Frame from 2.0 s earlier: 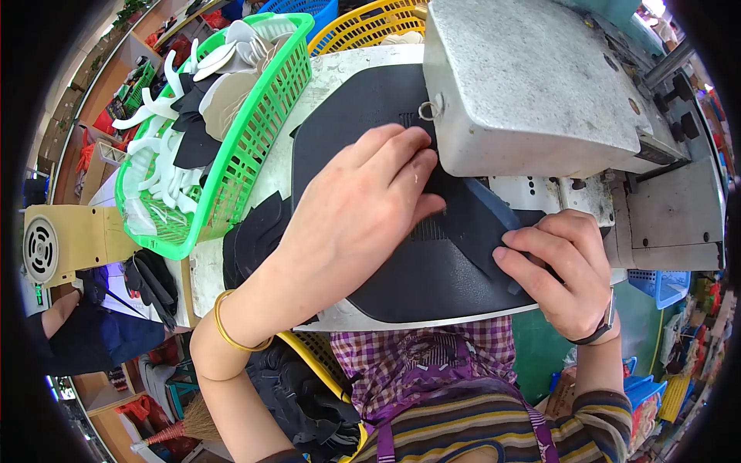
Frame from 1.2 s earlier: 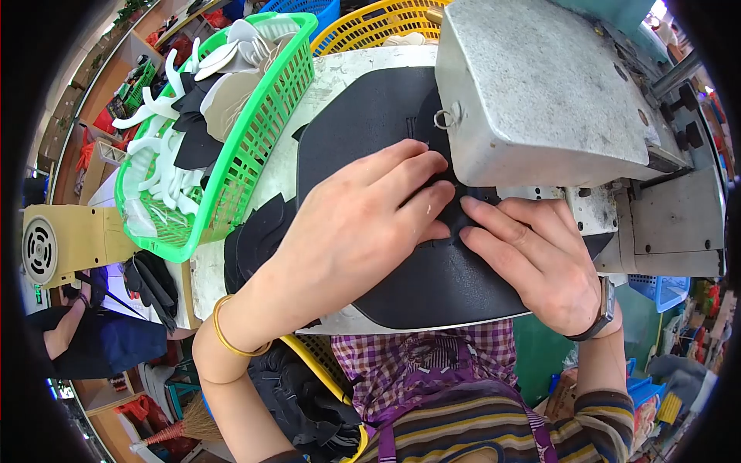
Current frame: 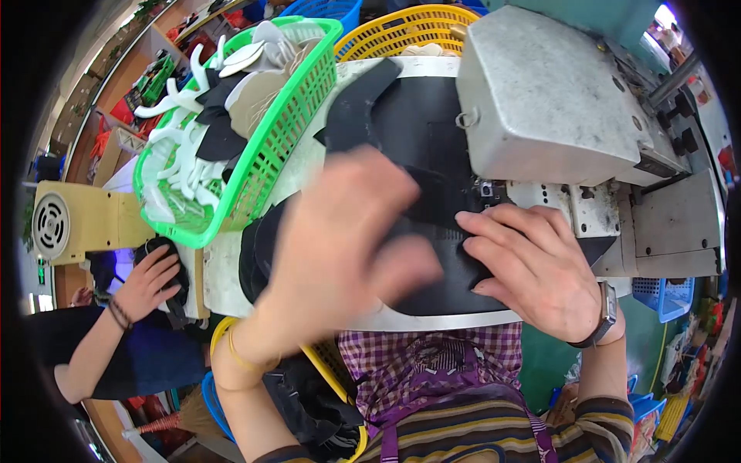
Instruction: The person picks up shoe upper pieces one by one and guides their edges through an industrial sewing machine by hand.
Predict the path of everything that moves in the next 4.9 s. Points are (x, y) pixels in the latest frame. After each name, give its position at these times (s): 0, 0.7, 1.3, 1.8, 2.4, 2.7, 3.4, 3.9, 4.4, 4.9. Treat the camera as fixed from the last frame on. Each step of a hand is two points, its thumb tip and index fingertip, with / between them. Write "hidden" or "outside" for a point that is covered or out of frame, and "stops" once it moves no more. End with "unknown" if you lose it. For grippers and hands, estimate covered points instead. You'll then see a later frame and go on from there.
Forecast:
black curved shoe upper piece: (365, 139) (273, 234) (272, 240) (272, 240) (272, 240) (272, 240) (272, 240) (272, 240) hidden hidden
black curved shoe upper piece: hidden (337, 185) (331, 356) (474, 267) (458, 266) (460, 263) (454, 275) (490, 258) (497, 233) (485, 212)
left hand: (424, 256)/(411, 184) (274, 257)/(236, 223) (311, 353)/(329, 307) (422, 297)/(454, 264) (432, 276)/(464, 234) (431, 273)/(467, 229) (437, 255)/(461, 203) (463, 251)/(464, 189) (466, 219)/(463, 169) (459, 195)/(453, 165)
right hand: (486, 287)/(473, 247) (385, 219)/(378, 207) (424, 377)/(382, 374) (514, 258)/(489, 221) (512, 243)/(498, 197) (512, 244)/(499, 195) (514, 242)/(498, 195) (532, 269)/(541, 226) (552, 261)/(549, 229) (550, 255)/(540, 226)

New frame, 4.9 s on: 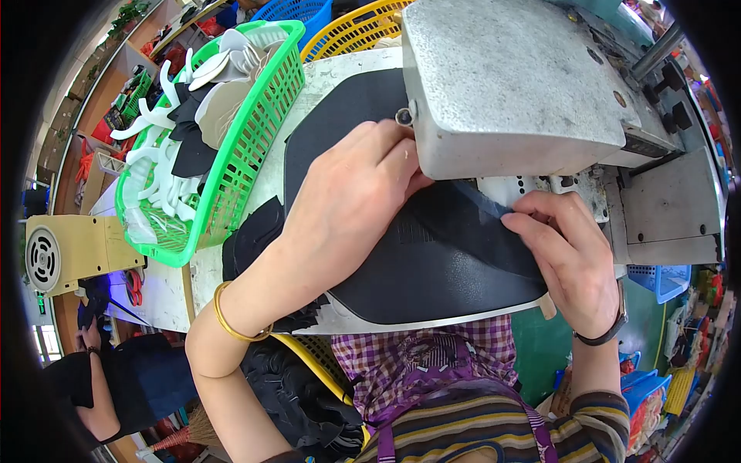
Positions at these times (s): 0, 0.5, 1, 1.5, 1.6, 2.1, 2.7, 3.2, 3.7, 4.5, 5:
black curved shoe upper piece: (452, 211) (455, 209) (436, 196) (417, 142) (403, 130) (346, 124) (335, 157) (253, 243) stops
black curved shoe upper piece: hidden hidden hidden hidden hidden hidden hidden (308, 190) (297, 369) (433, 283) (419, 279)
left hand: (423, 194)/(414, 162) (417, 201)/(415, 165) (414, 207)/(417, 169) (413, 237)/(422, 182) (416, 251)/(422, 182) (452, 279)/(413, 170) (287, 143)/(261, 126) (251, 266)/(225, 244) (280, 367)/(274, 301) (398, 288)/(432, 244) (381, 271)/(430, 228)
right hand: (530, 250)/(516, 220) (507, 236)/(497, 210) (469, 253)/(461, 215) (472, 251)/(461, 204) (469, 250)/(460, 202) (474, 250)/(459, 204) (432, 313)/(404, 291) (343, 225)/(336, 215) (381, 435)/(350, 420) (488, 253)/(466, 207) (487, 243)/(471, 199)

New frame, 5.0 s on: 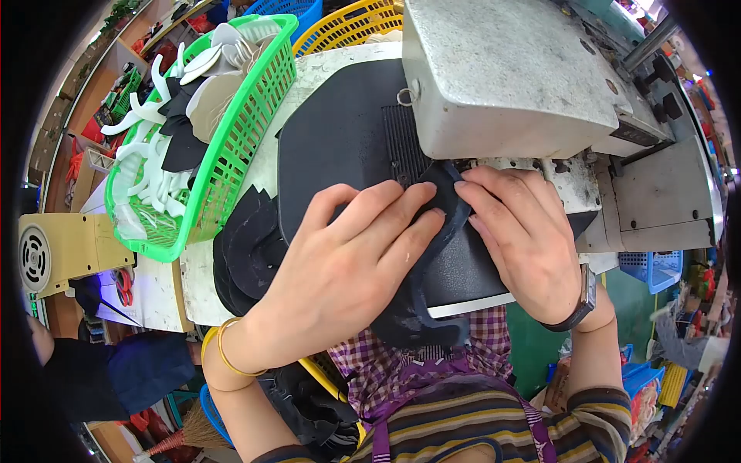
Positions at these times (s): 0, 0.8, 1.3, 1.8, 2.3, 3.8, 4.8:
black curved shoe upper piece: (417, 266) (408, 270) (404, 276) (458, 262) (468, 225) (438, 200) (359, 113)
left hand: (377, 259)/(427, 213) (388, 257)/(426, 212) (391, 242)/(427, 189) (419, 256)/(432, 180) (438, 228)/(426, 168) (405, 207)/(408, 163) (442, 263)/(420, 162)
right hand: (483, 229)/(468, 185) (484, 231)/(462, 183) (484, 234)/(462, 185) (495, 255)/(490, 207) (525, 249)/(527, 210) (489, 236)/(465, 196) (490, 231)/(459, 188)

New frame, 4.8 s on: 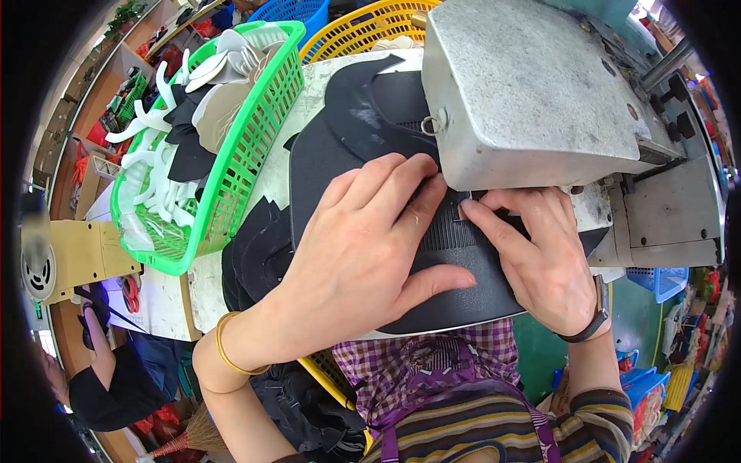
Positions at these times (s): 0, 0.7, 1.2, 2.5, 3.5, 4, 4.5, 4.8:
black curved shoe upper piece: (370, 127) (349, 176) (270, 233) (254, 255) stops
black curved shoe upper piece: hidden hidden (316, 189) (203, 369) (456, 265) (450, 265) (441, 282) (436, 281)
left hand: (457, 285)/(437, 184) (298, 147)/(277, 119) (252, 265)/(229, 243) (193, 376)/(200, 359) (431, 311)/(443, 266) (432, 292)/(437, 233) (425, 295)/(448, 238) (423, 285)/(447, 231)
right hand: (504, 251)/(475, 210) (446, 317)/(419, 276) (378, 264)/(364, 249) (341, 244)/(313, 243) (505, 260)/(479, 225) (493, 244)/(475, 197) (500, 245)/(483, 198) (502, 247)/(482, 203)

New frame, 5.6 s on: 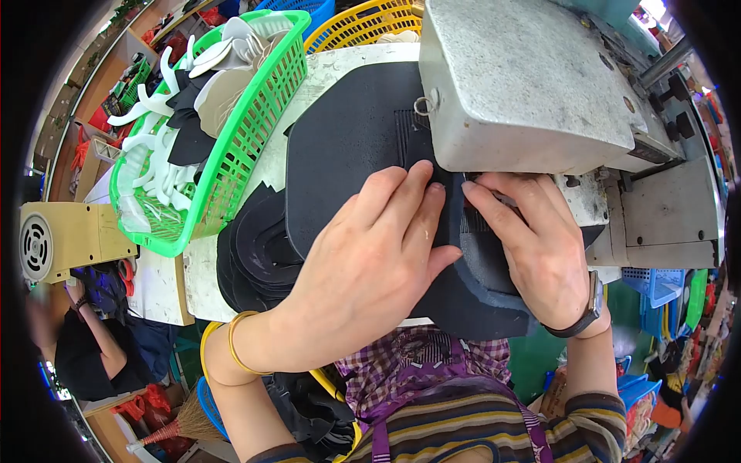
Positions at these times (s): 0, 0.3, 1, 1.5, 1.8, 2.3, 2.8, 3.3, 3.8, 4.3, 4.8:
black curved shoe upper piece: (449, 284) (475, 261) (468, 217) (459, 212) (456, 208) (447, 195) (432, 142) (373, 112) (332, 159) (261, 209) (266, 237)
left hand: (431, 261)/(437, 189) (452, 244)/(440, 176) (426, 198)/(423, 151) (421, 195)/(419, 156) (422, 199)/(422, 162) (419, 197)/(426, 162) (415, 208)/(424, 180) (437, 251)/(432, 171) (420, 327)/(408, 216) (246, 229)/(226, 203) (282, 248)/(302, 237)
right hand: (496, 233)/(477, 190) (521, 251)/(523, 206) (543, 224)/(545, 205) (513, 230)/(515, 208) (494, 234)/(495, 201) (478, 243)/(475, 196) (479, 239)/(471, 192) (481, 241)/(471, 192) (454, 288)/(438, 232) (382, 351)/(363, 345) (346, 271)/(334, 251)

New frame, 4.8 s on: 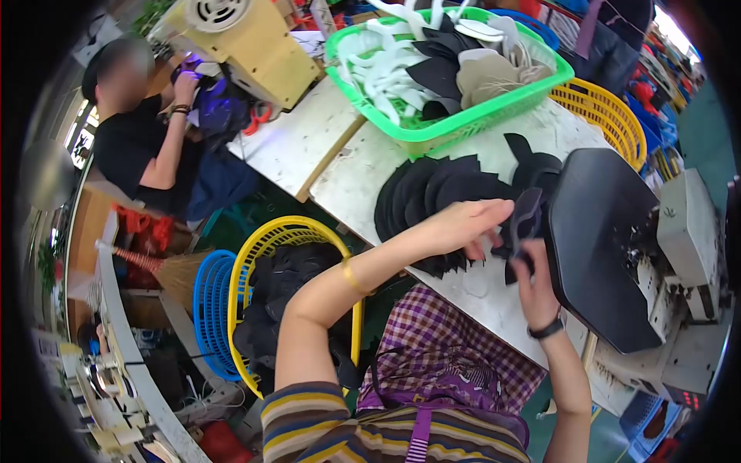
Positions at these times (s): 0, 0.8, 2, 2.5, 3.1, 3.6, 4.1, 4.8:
black curved shoe upper piece: (521, 226) (610, 293) (604, 284) (600, 290) (583, 298) (596, 314) (620, 297) (622, 276)
left hand: (512, 213)/(509, 218) (603, 289)/(620, 260) (577, 299)/(612, 276) (584, 293)/(618, 273) (588, 278)/(624, 259) (595, 290)/(627, 260) (613, 291)/(632, 241) (615, 247)/(628, 222)
right hand: (510, 265)/(516, 245) (630, 323)/(639, 284) (623, 299)/(632, 261) (625, 298)/(638, 266) (625, 299)/(638, 265) (628, 299)/(636, 266) (632, 322)/(645, 297) (638, 318)/(646, 290)

